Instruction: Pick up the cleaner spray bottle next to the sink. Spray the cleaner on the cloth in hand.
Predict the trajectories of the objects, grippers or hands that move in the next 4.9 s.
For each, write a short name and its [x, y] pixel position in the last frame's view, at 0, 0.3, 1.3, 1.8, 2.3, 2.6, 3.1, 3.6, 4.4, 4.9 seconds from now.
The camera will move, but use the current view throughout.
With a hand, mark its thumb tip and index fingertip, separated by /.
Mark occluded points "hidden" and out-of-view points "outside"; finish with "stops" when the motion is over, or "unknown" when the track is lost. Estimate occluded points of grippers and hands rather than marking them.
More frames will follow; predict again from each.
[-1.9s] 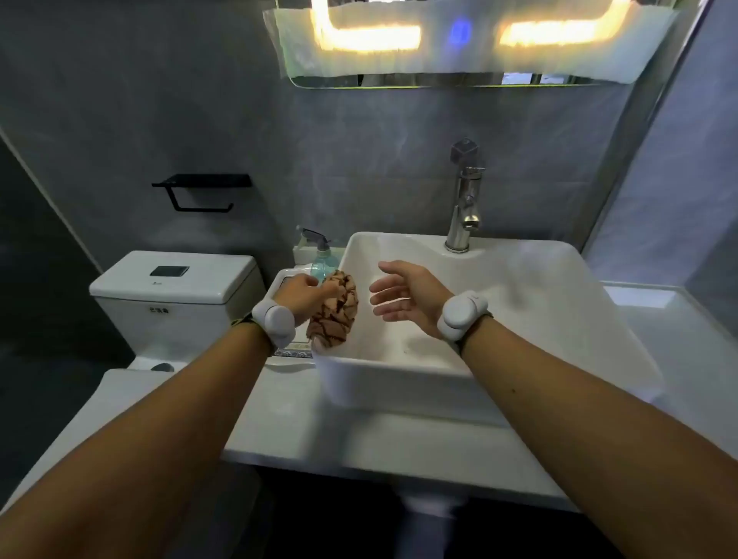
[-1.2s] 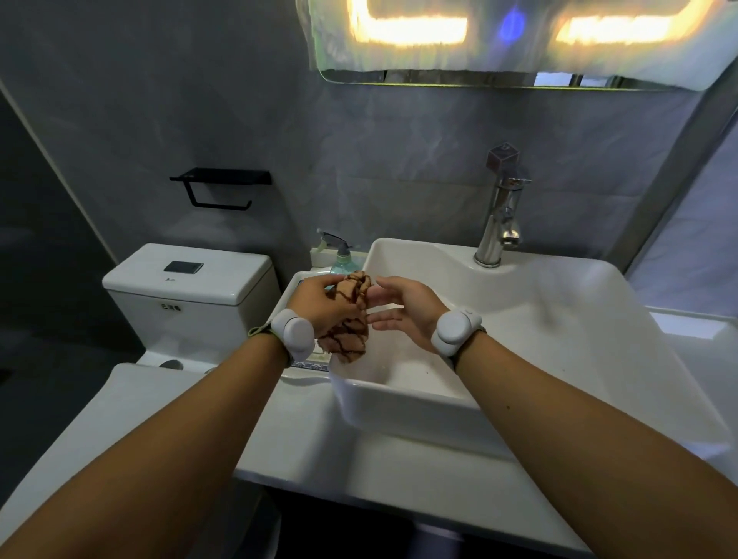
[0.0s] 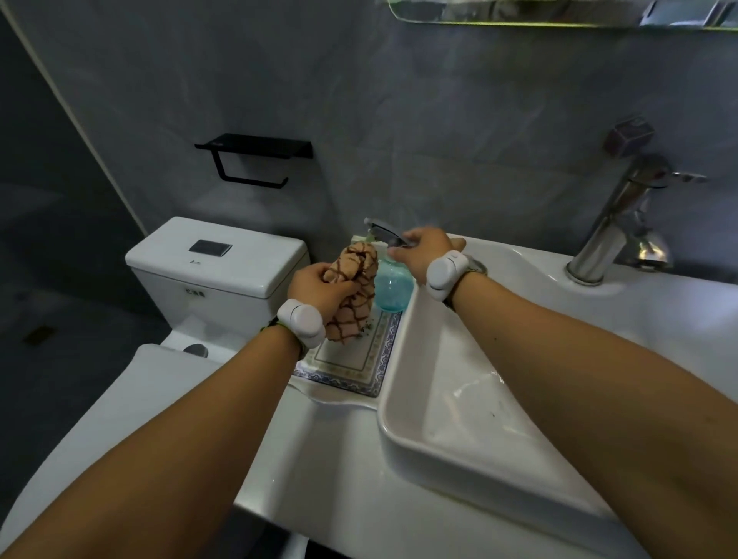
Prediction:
brown checked cloth: [354, 293] [352, 288] [391, 251] [467, 298] [503, 314] [495, 322] [494, 327] [493, 325] [495, 326] [492, 320]
teal spray bottle: [393, 279] [391, 280] [457, 249] [564, 337] [594, 389] [587, 411] [584, 428] [584, 432] [582, 431] [574, 423]
left hand: [354, 285]/[349, 277] [352, 281]/[347, 270] [390, 238]/[386, 217] [474, 279]/[461, 257] [503, 308]/[514, 307] [498, 317]/[500, 307] [494, 323]/[498, 296] [494, 316]/[495, 294] [493, 315]/[501, 297] [491, 311]/[495, 288]
right hand: [383, 248]/[391, 252] [381, 242]/[390, 249] [468, 168]/[484, 186] [549, 257]/[562, 267] [559, 310]/[559, 304] [545, 327]/[544, 323] [538, 338]/[540, 345] [536, 342]/[535, 343] [538, 342]/[540, 342] [550, 342]/[548, 340]

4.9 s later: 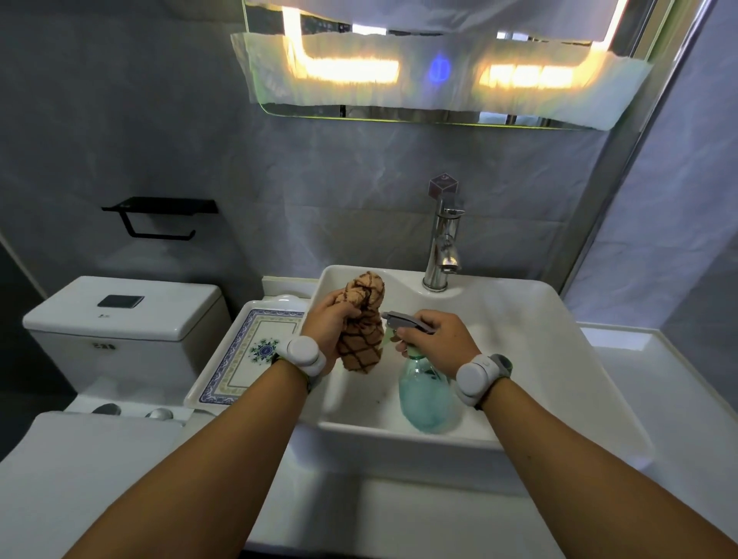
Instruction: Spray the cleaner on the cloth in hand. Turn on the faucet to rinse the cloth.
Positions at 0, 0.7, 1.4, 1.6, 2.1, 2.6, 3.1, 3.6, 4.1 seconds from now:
brown checked cloth: [362, 323] [296, 278] [224, 280] [224, 290] [233, 308] [239, 313] [241, 306] [266, 287] [348, 306]
teal spray bottle: [423, 388] [366, 305] [280, 268] [279, 280] [285, 299] [287, 306] [288, 305] [295, 302] [295, 302]
left hand: [357, 315]/[363, 299] [288, 274]/[295, 254] [216, 276]/[219, 254] [217, 284]/[219, 265] [226, 301]/[233, 287] [232, 308]/[235, 291] [232, 299]/[238, 283] [259, 278]/[264, 262] [355, 282]/[343, 267]
right hand: [402, 332]/[402, 332] [356, 253]/[355, 255] [276, 222]/[276, 223] [273, 238]/[274, 236] [278, 265]/[285, 271] [282, 274]/[290, 278] [280, 275]/[293, 263] [295, 269]/[305, 252] [368, 285]/[373, 272]

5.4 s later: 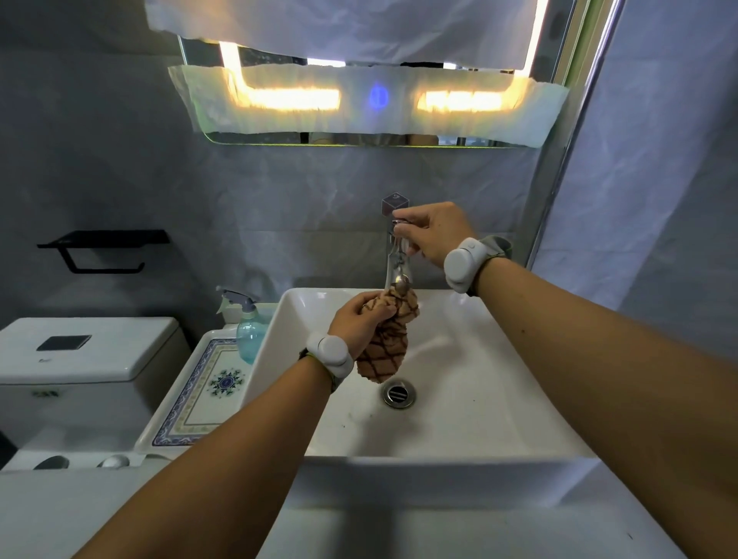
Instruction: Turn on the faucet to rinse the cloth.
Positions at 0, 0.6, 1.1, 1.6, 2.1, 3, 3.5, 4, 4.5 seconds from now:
brown checked cloth: [387, 334] [391, 337] [396, 339] [396, 345] [400, 346] [399, 342] [393, 340] [400, 349] [397, 356]
left hand: [394, 307]/[392, 297] [399, 311]/[395, 302] [395, 305]/[401, 307] [388, 295]/[407, 313] [394, 310]/[409, 332] [390, 311]/[404, 339] [377, 314]/[400, 340] [386, 342]/[395, 352] [388, 325]/[398, 353]
right hand: [400, 225]/[399, 210] [402, 218]/[401, 201] [420, 276]/[422, 282] [396, 305]/[393, 313] [417, 295]/[418, 311] [396, 306]/[400, 320] [395, 310]/[398, 324] [409, 327]/[401, 335] [386, 314]/[391, 330]

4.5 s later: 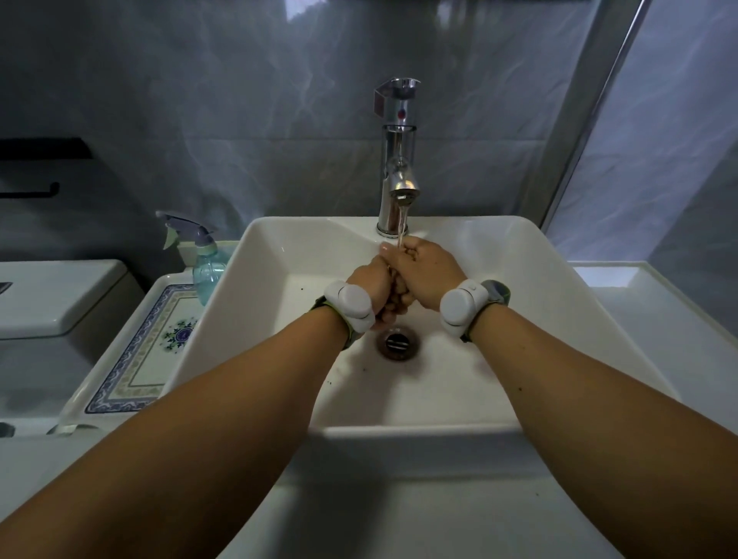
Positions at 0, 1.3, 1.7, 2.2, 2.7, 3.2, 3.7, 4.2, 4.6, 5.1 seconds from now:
brown checked cloth: [397, 295] [398, 283] [403, 283] [392, 283] [404, 279] [397, 287] [397, 280] [404, 284] [393, 281] [403, 280]
left hand: [384, 257]/[398, 291] [381, 271]/[397, 287] [391, 254]/[405, 286] [374, 262]/[395, 283] [385, 260]/[396, 281] [390, 251]/[408, 284] [384, 259]/[400, 274] [391, 265]/[403, 291] [379, 257]/[407, 281] [390, 263]/[404, 280]
right hand: [382, 241]/[388, 264] [401, 251]/[403, 277] [403, 236]/[401, 262] [391, 250]/[397, 269] [417, 250]/[410, 269] [386, 235]/[396, 256] [407, 246]/[404, 265] [406, 237]/[404, 257] [396, 237]/[391, 257] [413, 241]/[404, 263]

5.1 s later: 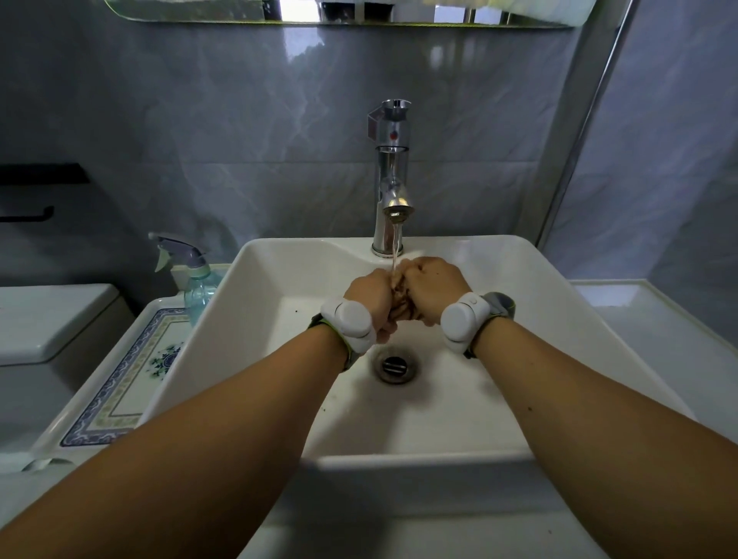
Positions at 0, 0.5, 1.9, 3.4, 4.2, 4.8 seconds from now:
left hand: [385, 283]/[400, 300] [375, 280]/[401, 295] [380, 278]/[386, 299] [381, 295]/[384, 308] [387, 288]/[391, 301] [384, 268]/[405, 292]
right hand: [408, 260]/[400, 283] [378, 255]/[388, 277] [395, 261]/[390, 288] [408, 275]/[402, 290] [404, 259]/[398, 283] [377, 251]/[391, 270]

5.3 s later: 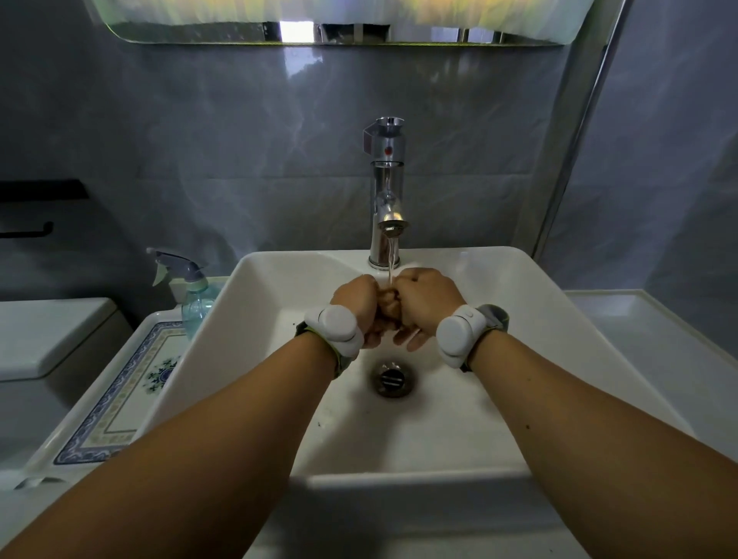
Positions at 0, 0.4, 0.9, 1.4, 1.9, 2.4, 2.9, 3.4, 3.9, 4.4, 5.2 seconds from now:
brown checked cloth: [389, 307] [390, 322] [388, 304] [393, 311] [382, 304] [393, 310] [381, 296] [394, 316] [382, 317] [395, 312] [394, 311]
left hand: [372, 296]/[387, 311] [384, 276]/[407, 311] [376, 284]/[390, 300] [381, 291]/[392, 320] [375, 280]/[392, 298] [379, 296]/[388, 312] [378, 265]/[393, 285] [382, 299]/[395, 322] [372, 288]/[391, 306] [380, 296]/[387, 309] [378, 289]/[385, 308]
right hand: [398, 282]/[389, 302] [374, 266]/[392, 290] [389, 272]/[385, 299] [386, 262]/[393, 290] [380, 265]/[390, 283] [396, 272]/[397, 290] [376, 257]/[391, 279] [393, 280]/[393, 299] [376, 277]/[388, 298] [402, 277]/[402, 298] [396, 270]/[398, 295]

